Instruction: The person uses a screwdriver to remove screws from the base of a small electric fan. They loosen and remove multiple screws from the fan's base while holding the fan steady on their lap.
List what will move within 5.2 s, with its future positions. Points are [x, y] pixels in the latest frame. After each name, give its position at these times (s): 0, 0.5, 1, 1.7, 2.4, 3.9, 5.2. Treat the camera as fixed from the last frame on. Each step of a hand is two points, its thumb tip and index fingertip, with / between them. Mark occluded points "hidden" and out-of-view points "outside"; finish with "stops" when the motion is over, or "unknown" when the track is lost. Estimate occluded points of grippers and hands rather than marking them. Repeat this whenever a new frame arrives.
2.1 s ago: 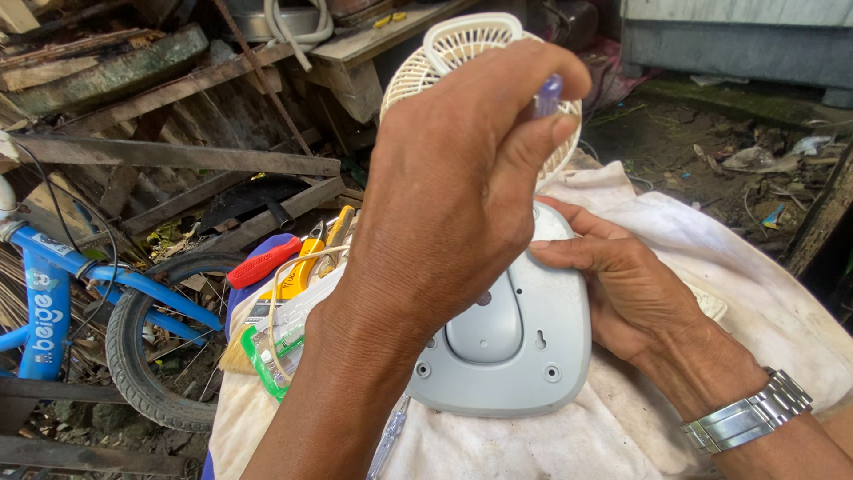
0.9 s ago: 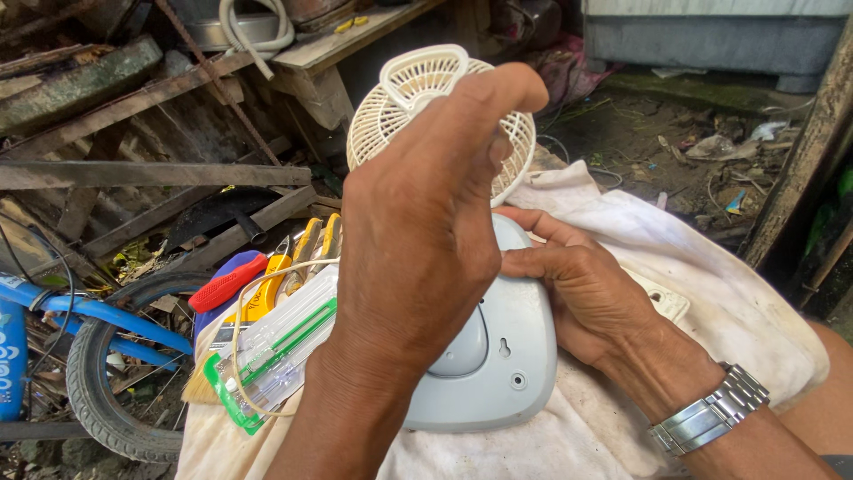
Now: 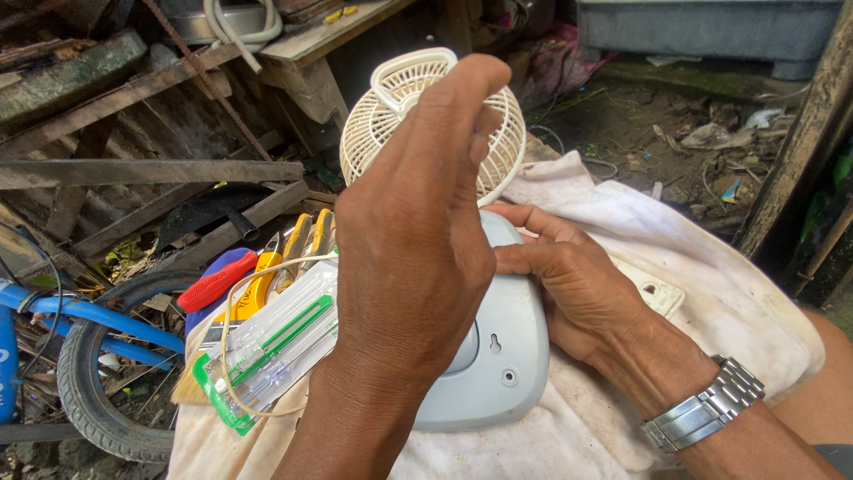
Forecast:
small white electric fan with gray base: [498, 235] [502, 235] [499, 237] [490, 238] [480, 237] [464, 239] [475, 241]
screwdriver with clear purple handle: hidden hidden hidden hidden [477, 182] [487, 154] [457, 136]
left hand: [475, 127]/[491, 69] [488, 128]/[487, 92] [490, 125]/[482, 87] [480, 133]/[479, 102] [481, 110]/[477, 104] [489, 110]/[499, 97] [494, 121]/[466, 112]
right hand: [491, 253]/[475, 211] [490, 254]/[472, 210] [486, 255]/[472, 217] [485, 261]/[470, 222] [480, 257]/[473, 221] [480, 251]/[475, 218] [475, 261]/[474, 221]

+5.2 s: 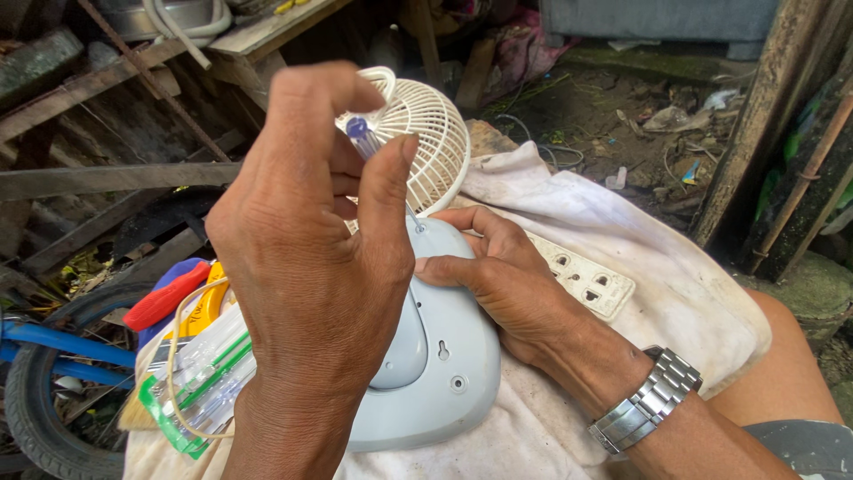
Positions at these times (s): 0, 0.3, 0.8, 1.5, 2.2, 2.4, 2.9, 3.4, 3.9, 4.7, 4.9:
small white electric fan with gray base: [426, 245] [398, 237] [362, 223] [363, 215] [380, 208] [385, 207] [415, 205] [445, 204] [465, 201] [479, 207] [476, 208]
screwdriver with clear purple handle: [369, 149] [351, 165] [261, 203] [273, 209] [271, 194] [245, 188] [274, 153] [323, 166] [363, 161] [406, 172] [407, 172]
left hand: [408, 132]/[374, 125] [348, 119]/[326, 99] [238, 198]/[186, 204] [245, 214]/[191, 259] [239, 170]/[184, 155] [233, 156]/[174, 124] [241, 112]/[255, 116] [324, 139]/[317, 136] [375, 143]/[362, 143] [408, 130]/[395, 125] [404, 128]/[395, 120]
right hand: [424, 267]/[427, 225] [414, 264]/[424, 208] [385, 253]/[409, 170] [400, 244]/[420, 161] [411, 240]/[437, 162] [417, 238]/[444, 161] [449, 234]/[466, 166] [469, 227]/[460, 182] [485, 223]/[470, 174] [477, 233]/[456, 184] [474, 238]/[452, 185]

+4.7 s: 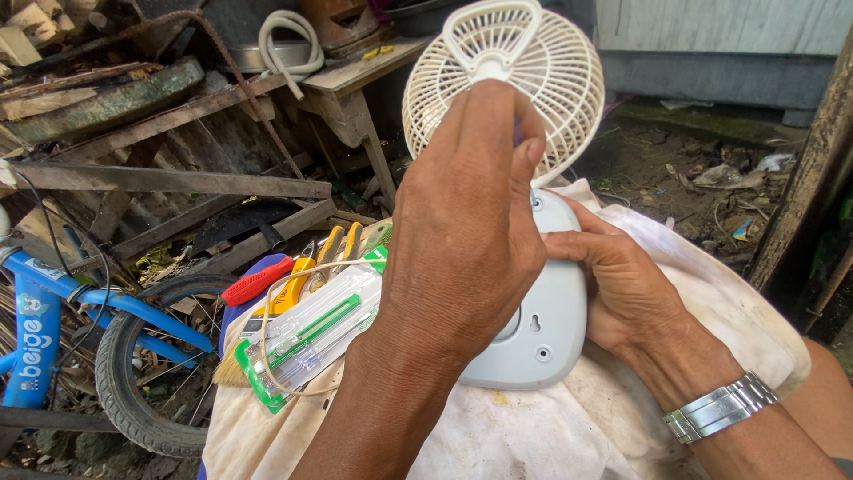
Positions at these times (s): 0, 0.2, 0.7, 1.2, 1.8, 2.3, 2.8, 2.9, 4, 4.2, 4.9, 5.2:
small white electric fan with gray base: [544, 217] [542, 218] [525, 221] [548, 221] [524, 221] [538, 224] [503, 221] [504, 219] [484, 216] [482, 212] [491, 209] [500, 202]
screwdriver with clear purple handle: [525, 167] [524, 167] [517, 164] [525, 117] [522, 158] [534, 126] [513, 145] [513, 150] [492, 174] [492, 180] [503, 178] [425, 165]
left hand: [532, 135]/[524, 130] [528, 133]/[523, 127] [521, 128]/[512, 119] [559, 113]/[526, 118] [508, 136]/[537, 86] [562, 109]/[529, 133] [542, 116]/[499, 118] [535, 121]/[500, 115] [429, 175]/[454, 157] [433, 173]/[443, 172] [482, 176]/[442, 181] [440, 172]/[420, 185]
right hand: [544, 237]/[521, 198] [542, 241]/[518, 198] [535, 239]/[516, 200] [534, 245]/[516, 202] [531, 242]/[514, 204] [529, 251]/[514, 206] [521, 249]/[511, 210] [520, 247]/[506, 214] [510, 270]/[491, 207] [515, 280]/[504, 210] [514, 270]/[516, 199] [522, 259]/[517, 213]

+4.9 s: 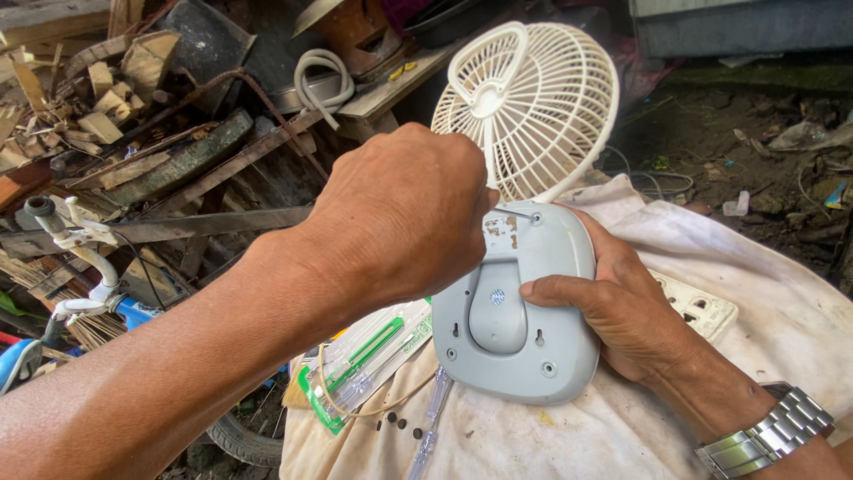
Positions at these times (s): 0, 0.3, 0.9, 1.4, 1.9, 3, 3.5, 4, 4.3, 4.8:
small white electric fan with gray base: [503, 231] [511, 222] [534, 183] [529, 183] [511, 195] [543, 190] [540, 191] [539, 194] [530, 198] [536, 192]
screwdriver with clear purple handle: [500, 209] [421, 212] [479, 348] [499, 349] hidden [500, 383] [503, 373] [509, 372] [503, 380] [485, 381]
left hand: [479, 211]/[443, 219] [434, 218]/[419, 229] [470, 372]/[447, 370] [464, 391]/[460, 371] [489, 405]/[491, 364] [503, 406]/[479, 396] [499, 396]/[482, 401] [497, 404]/[480, 407] [493, 389]/[474, 410] [483, 404]/[464, 393]
right hand: [529, 291]/[528, 215] [537, 278]/[532, 228] [564, 231]/[534, 200] [565, 226]/[537, 199] [549, 240]/[543, 191] [544, 281]/[555, 199] [543, 298]/[540, 236] [541, 295]/[539, 232] [535, 301]/[537, 231] [536, 293]/[550, 222]

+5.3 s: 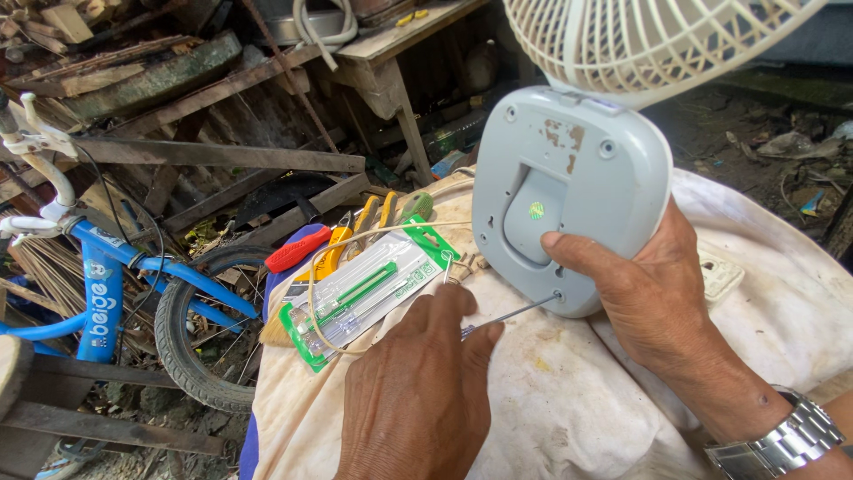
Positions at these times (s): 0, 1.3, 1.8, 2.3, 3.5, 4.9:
small white electric fan with gray base: [566, 137] [545, 119] [548, 118] [547, 119] [555, 117] [528, 134]
screwdriver with clear purple handle: [477, 327] [469, 311] [467, 310] [473, 305] [481, 299] [432, 331]
left hand: [485, 328]/[456, 329] [477, 319]/[450, 303] [474, 306]/[454, 311] [467, 297]/[451, 327] [472, 301]/[451, 323] [426, 337]/[410, 354]
right hand: [552, 245]/[579, 167] [538, 223]/[563, 151] [542, 223]/[563, 154] [540, 224]/[564, 155] [547, 224]/[573, 155] [528, 238]/[549, 158]

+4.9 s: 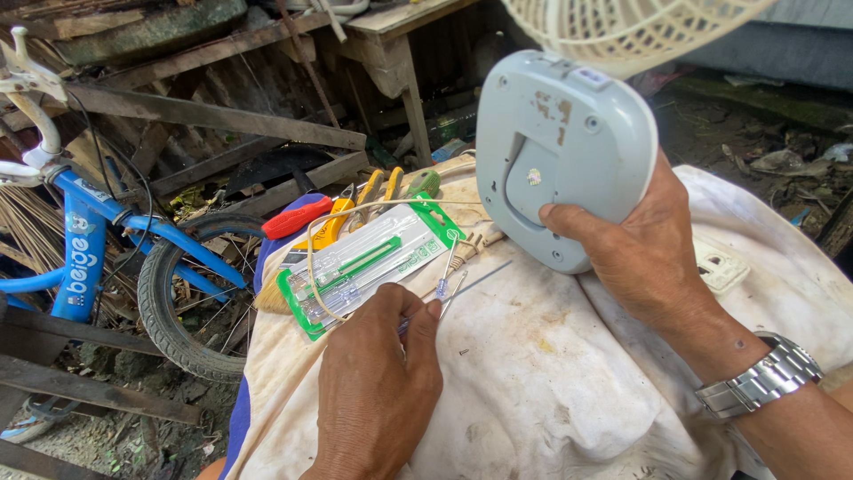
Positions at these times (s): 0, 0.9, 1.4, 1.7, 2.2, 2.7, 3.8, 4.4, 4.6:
small white electric fan with gray base: [560, 109] [480, 97] [619, 38] [631, 56] [610, 89] [624, 89] [575, 95] [598, 95] [599, 101]
screwdriver with clear purple handle: [444, 300] [406, 306] [404, 286] [417, 275] [403, 248] [506, 274] [492, 300] [418, 266] [434, 264]
left hand: [438, 305]/[419, 321] [403, 307]/[389, 322] [395, 287]/[388, 297] [408, 281]/[401, 288] [403, 252]/[390, 263] [508, 284]/[485, 284] [512, 304]/[467, 300] [409, 261]/[390, 288] [425, 264]/[404, 281]
right hand: [549, 215]/[577, 137] [520, 190]/[509, 96] [609, 115]/[605, 83] [623, 135]/[614, 92] [607, 185]/[599, 130] [610, 183]/[603, 140] [570, 205]/[595, 115] [605, 184]/[621, 106] [617, 190]/[625, 130]

